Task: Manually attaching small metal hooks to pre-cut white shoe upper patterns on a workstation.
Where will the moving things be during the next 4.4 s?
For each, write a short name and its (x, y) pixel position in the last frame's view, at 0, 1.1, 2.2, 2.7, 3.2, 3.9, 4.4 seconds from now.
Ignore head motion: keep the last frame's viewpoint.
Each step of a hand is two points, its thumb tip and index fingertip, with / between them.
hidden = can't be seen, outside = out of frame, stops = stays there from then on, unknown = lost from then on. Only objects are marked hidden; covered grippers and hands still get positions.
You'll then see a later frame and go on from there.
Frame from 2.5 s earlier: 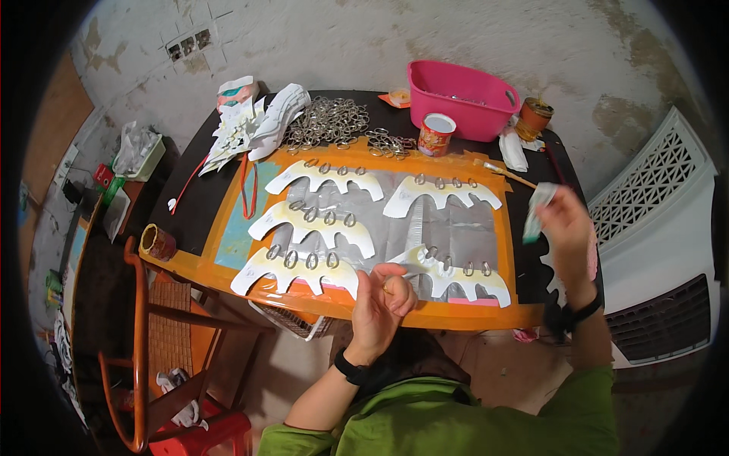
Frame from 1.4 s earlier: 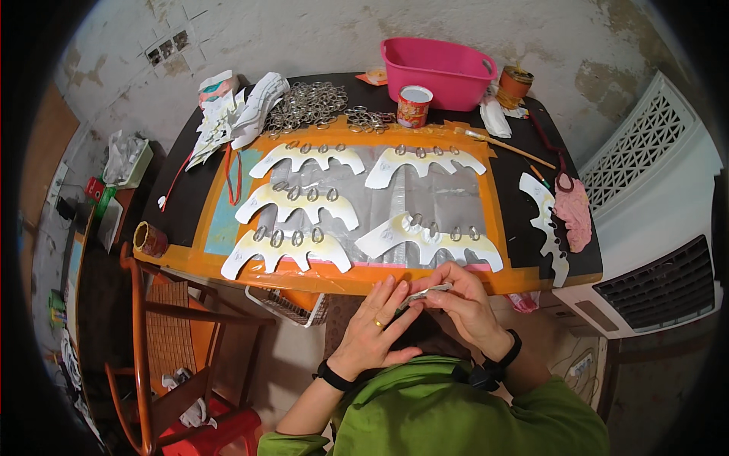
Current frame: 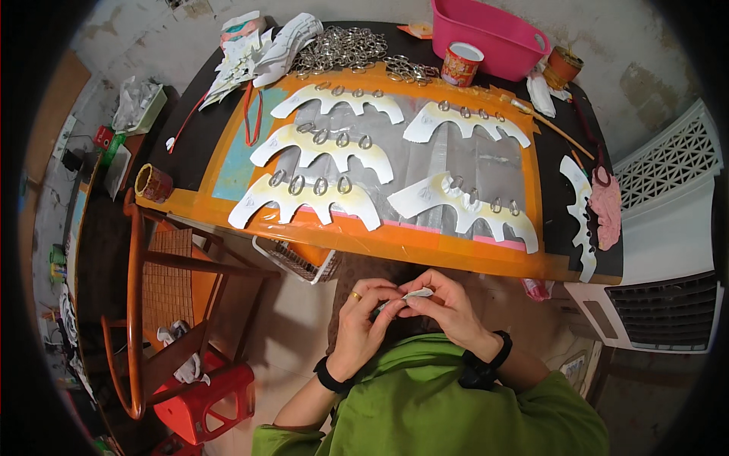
adhesive bandage with paper wrapping: (412, 295) (418, 307) (413, 305) (413, 302) (418, 300) (424, 256) (427, 249)
left hand: (398, 303)/(391, 295) (410, 304)/(407, 304) (413, 301)/(413, 299) (410, 303)/(413, 298) (425, 302)/(426, 284) (406, 256)/(411, 254) (413, 252)/(412, 246)
right hand: (409, 299)/(404, 293) (427, 308)/(426, 302) (430, 330)/(438, 288) (426, 309)/(428, 296) (436, 307)/(437, 295) (563, 167)/(568, 140) (544, 65)/(595, 69)

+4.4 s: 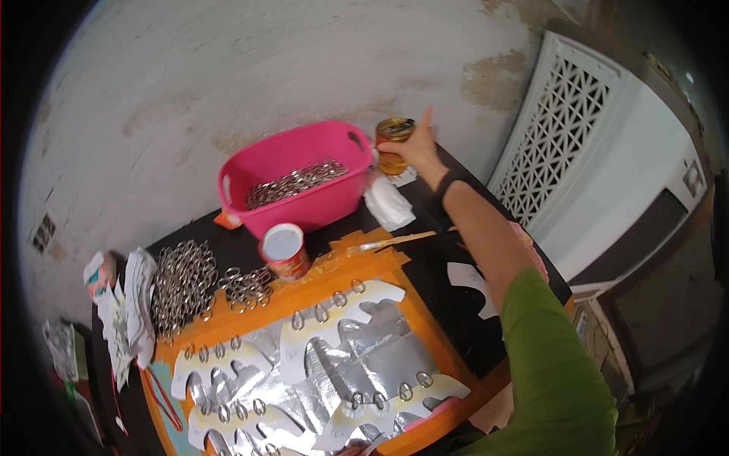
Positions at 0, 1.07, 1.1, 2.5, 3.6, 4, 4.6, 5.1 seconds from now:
adhesive bandage with paper wrapping: (371, 447) hidden hidden (440, 450) outside outside outside outside
left hand: (362, 455)/(358, 454) outside outside (426, 454)/outside outside outside outside outside
right hand: (376, 148)/(429, 106) (358, 156)/(403, 107) (357, 156)/(402, 108) (462, 438)/(458, 435) outside outside (458, 447)/(454, 444) outside

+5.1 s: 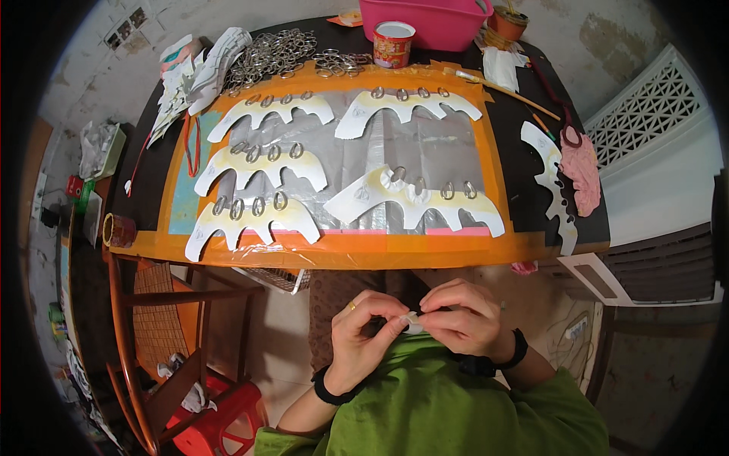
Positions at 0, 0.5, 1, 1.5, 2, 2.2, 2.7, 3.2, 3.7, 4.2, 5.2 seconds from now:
adhesive bandage with paper wrapping: (412, 321) (427, 324) (436, 309) (485, 303) (440, 331) (433, 336) (426, 336) (426, 336) (425, 336) (416, 322) (412, 332)
left hand: (405, 318)/(399, 313) (398, 321)/(413, 307) (412, 317)/(408, 309) (424, 306)/(408, 264) (431, 334)/(392, 302) (427, 331)/(398, 312) (415, 327)/(392, 307) (412, 328)/(399, 315) (414, 329)/(402, 317) (415, 325)/(410, 317) (405, 356)/(433, 367)
right hand: (420, 323)/(423, 318) (430, 319)/(433, 315) (452, 305)/(460, 301) (487, 301)/(500, 290) (443, 321)/(451, 326) (437, 326)/(443, 331) (429, 328)/(436, 330) (429, 326)/(435, 327) (427, 325)/(433, 326) (424, 322)/(429, 315) (418, 339)/(423, 333)

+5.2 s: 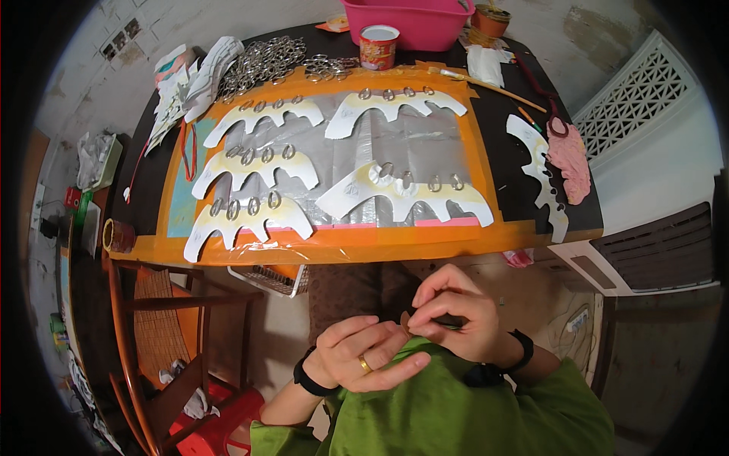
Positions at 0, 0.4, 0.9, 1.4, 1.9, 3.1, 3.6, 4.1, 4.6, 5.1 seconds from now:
adhesive bandage with paper wrapping: (406, 323) (404, 340) (401, 328) (368, 285) (355, 288) (342, 284) (345, 293) (351, 291) (370, 318) (407, 291)
left hand: (400, 347)/(428, 355) (400, 361)/(428, 374) (406, 374)/(346, 291) (336, 308)/(332, 246) (343, 321)/(312, 251) (341, 299)/(291, 250) (318, 318)/(322, 249) (349, 303)/(332, 255) (352, 311)/(378, 273) (384, 302)/(415, 276)
right hand: (413, 330)/(417, 323) (407, 348)/(397, 335) (412, 338)/(385, 324) (375, 303)/(381, 283) (370, 313)/(378, 305) (360, 306)/(364, 297) (368, 297)/(375, 291) (369, 295)/(373, 287) (367, 323)/(385, 281) (417, 300)/(419, 247)

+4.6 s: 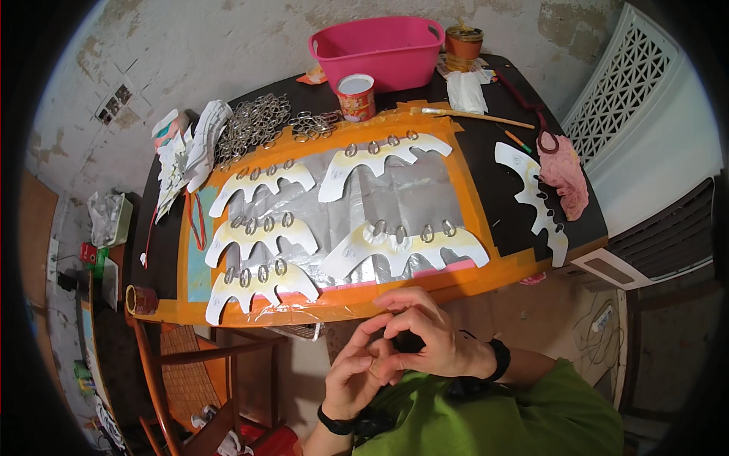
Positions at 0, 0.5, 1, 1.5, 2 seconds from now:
adhesive bandage with paper wrapping: (379, 365) (406, 342) hidden hidden hidden
white shoe upper pattern with metal hooks: (401, 249) (401, 249) (401, 249) (394, 254) (387, 292)
left hand: (362, 359)/(385, 321) (383, 357)/(415, 325) outside/(406, 391) (362, 272)/(351, 237) (376, 299)/(364, 287)
right hand: (377, 369)/(388, 332) (418, 348)/(415, 301) (434, 242)/(431, 218) (407, 254)/(401, 233) (394, 295)/(384, 279)

